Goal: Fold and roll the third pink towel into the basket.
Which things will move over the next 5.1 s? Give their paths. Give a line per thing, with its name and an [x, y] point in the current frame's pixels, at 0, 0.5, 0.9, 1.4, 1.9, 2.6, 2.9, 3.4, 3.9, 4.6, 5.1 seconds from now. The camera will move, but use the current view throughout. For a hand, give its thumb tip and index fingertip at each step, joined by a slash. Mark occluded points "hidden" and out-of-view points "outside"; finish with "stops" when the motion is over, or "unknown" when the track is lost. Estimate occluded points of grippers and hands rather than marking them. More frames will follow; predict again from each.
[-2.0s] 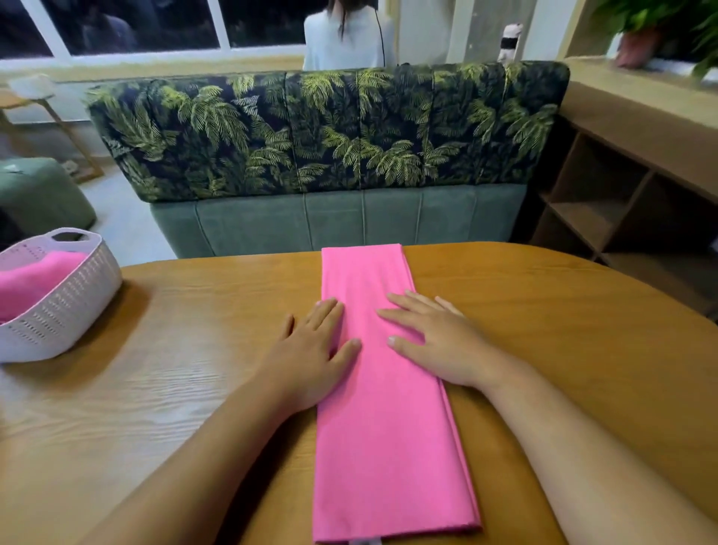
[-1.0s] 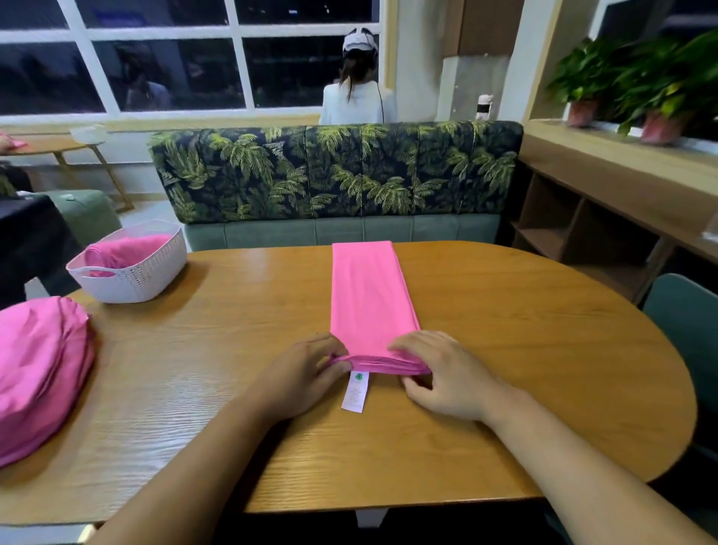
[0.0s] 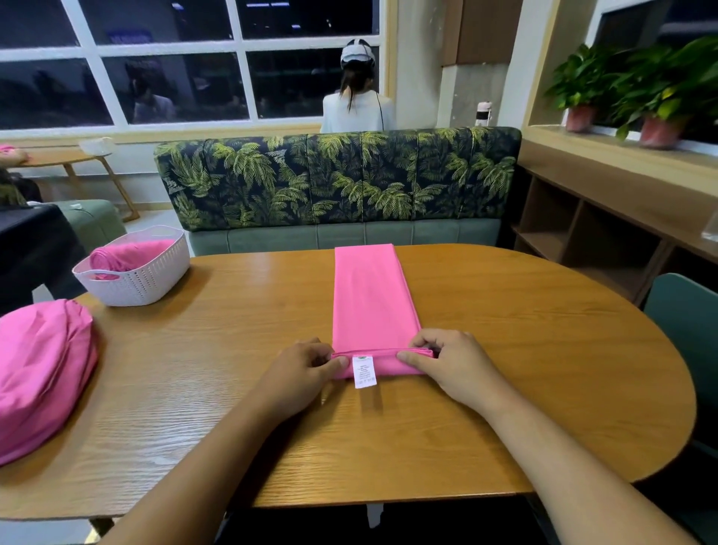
left hand: [346, 358]/[328, 376] [332, 363]/[340, 360] [358, 374]/[353, 367] [347, 352]/[347, 358] [345, 346]/[338, 351] [354, 358]/[358, 350] [351, 349]/[346, 354] [345, 353]/[361, 352] [356, 351]/[362, 336] [353, 339]/[355, 344] [353, 363]/[361, 346]
right hand: [400, 355]/[411, 360] [422, 365]/[392, 366] [393, 370]/[388, 364] [404, 354]/[391, 346] [413, 350]/[407, 350] [400, 356]/[393, 348] [405, 351]/[405, 349] [414, 358]/[400, 348] [405, 345]/[396, 333] [417, 352]/[404, 348] [409, 356]/[397, 340]

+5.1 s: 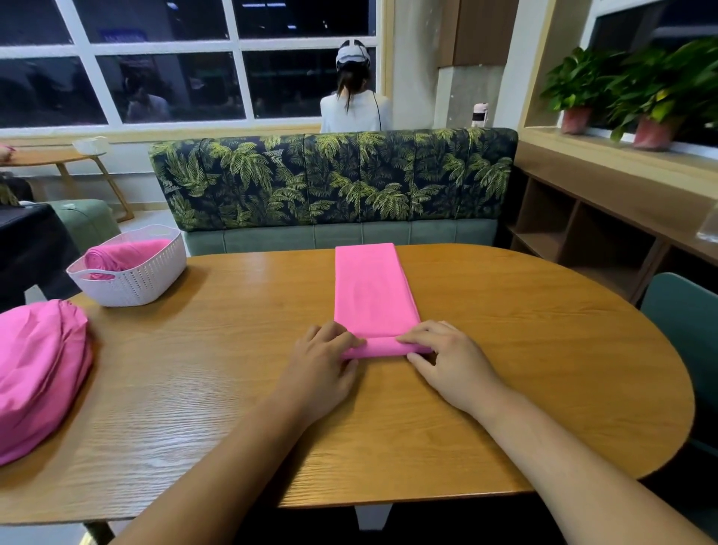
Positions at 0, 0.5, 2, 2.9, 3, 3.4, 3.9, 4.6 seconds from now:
left hand: [354, 362]/[361, 346] [355, 352]/[355, 346] [355, 345]/[354, 344] [355, 355]/[362, 330] [357, 350]/[362, 322] [358, 345]/[354, 343] [348, 341]/[345, 340] [346, 323]/[344, 338]
right hand: [409, 356]/[398, 339] [414, 344]/[413, 344] [416, 349]/[408, 340] [416, 341]/[415, 331] [415, 347]/[414, 325] [420, 348]/[426, 337] [420, 332]/[426, 339] [423, 334]/[419, 319]

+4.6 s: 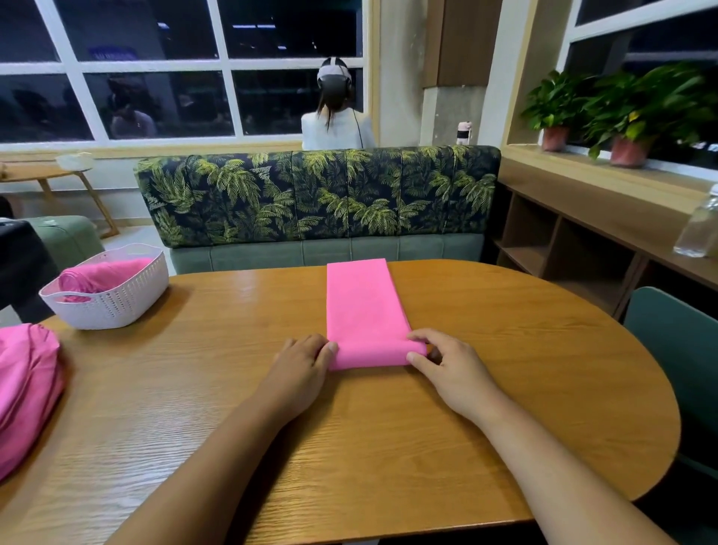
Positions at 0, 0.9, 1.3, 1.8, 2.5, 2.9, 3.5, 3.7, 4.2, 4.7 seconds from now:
left hand: [331, 344]/[329, 360] [335, 373]/[338, 340] [334, 368]/[338, 343] [330, 361]/[339, 362] [333, 377]/[340, 345] [335, 362]/[333, 351] [332, 355]/[331, 354] [333, 358]/[334, 355] [346, 364]/[345, 352] [340, 343]/[336, 341]
right hand: [409, 354]/[405, 339] [407, 362]/[405, 344] [408, 353]/[412, 339] [409, 350]/[412, 354] [399, 360]/[402, 331] [404, 349]/[409, 340] [406, 341]/[414, 353] [405, 342]/[413, 341] [415, 332]/[421, 352] [413, 348]/[411, 328]

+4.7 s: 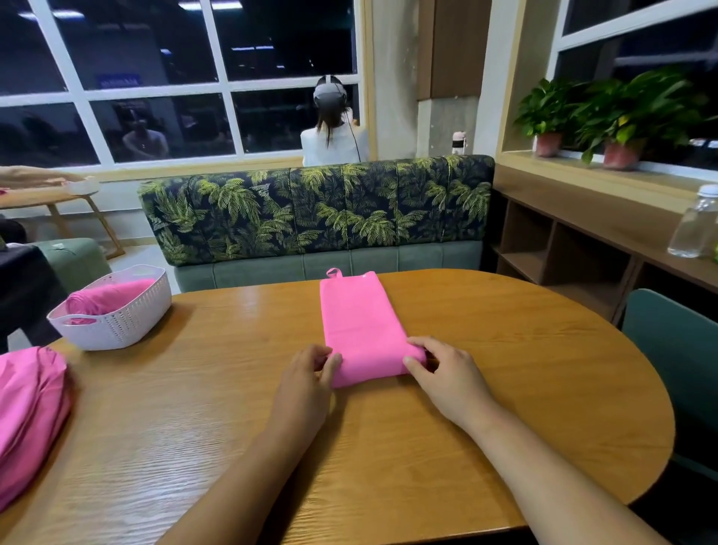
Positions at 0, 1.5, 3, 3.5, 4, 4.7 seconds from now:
pink towel: [363, 331] [367, 336] [362, 337] [364, 343] [360, 344] [364, 356]
left hand: [336, 356]/[332, 354] [330, 349]/[338, 354] [327, 347]/[327, 367] [315, 342]/[322, 360] [336, 357]/[336, 352] [311, 346]/[320, 362]
right hand: [408, 358]/[406, 338] [413, 343]/[408, 341] [403, 348]/[405, 331] [402, 343]/[402, 347] [398, 325]/[401, 349] [401, 344]/[399, 356]

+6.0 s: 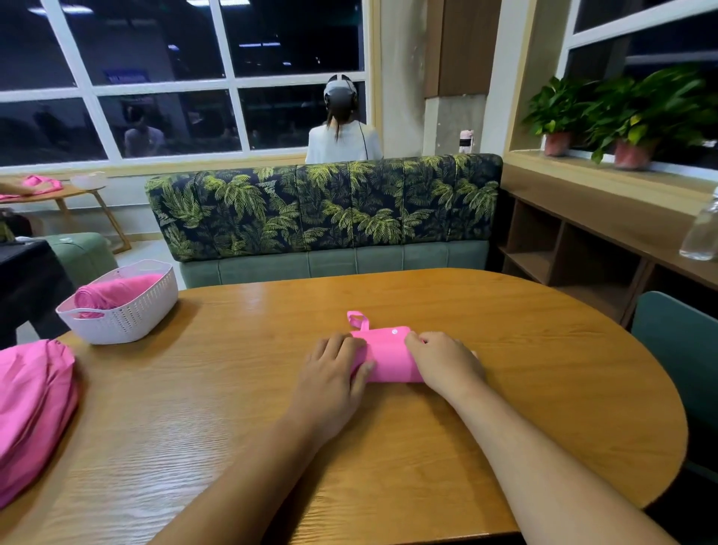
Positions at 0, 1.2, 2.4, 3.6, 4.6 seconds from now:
pink towel: [387, 356] [378, 361] [375, 317] [361, 259] [338, 286]
left hand: [368, 361]/[364, 350] [348, 345]/[358, 348] [368, 299]/[356, 290] [353, 281]/[348, 266] [316, 255]/[318, 265]
right hand: [412, 328]/[415, 358] [392, 326]/[393, 349] [358, 334]/[362, 315] [358, 279]/[367, 234] [352, 303]/[334, 263]

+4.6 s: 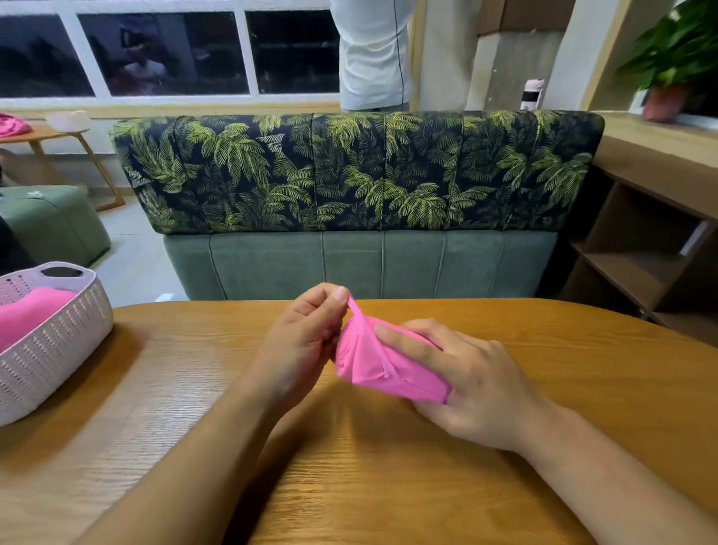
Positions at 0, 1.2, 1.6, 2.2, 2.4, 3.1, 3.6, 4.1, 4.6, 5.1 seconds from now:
pink towel: [385, 362] [421, 371] [395, 328] [408, 350] [407, 346] [399, 342] [389, 342] [290, 377] outside outside
left hand: [345, 292]/[347, 314] [341, 298]/[385, 326] [325, 289]/[349, 339] [379, 322]/[382, 331] [367, 310]/[378, 321] [347, 299]/[361, 301] [329, 294]/[348, 313] [175, 316]/[217, 338] outside outside
right hand: [407, 390]/[382, 318] [445, 322]/[426, 324] [472, 301]/[444, 295] [434, 342]/[429, 322] [431, 337]/[428, 319] [427, 338]/[426, 313] [420, 335]/[417, 312] [342, 360]/[335, 328] outside outside

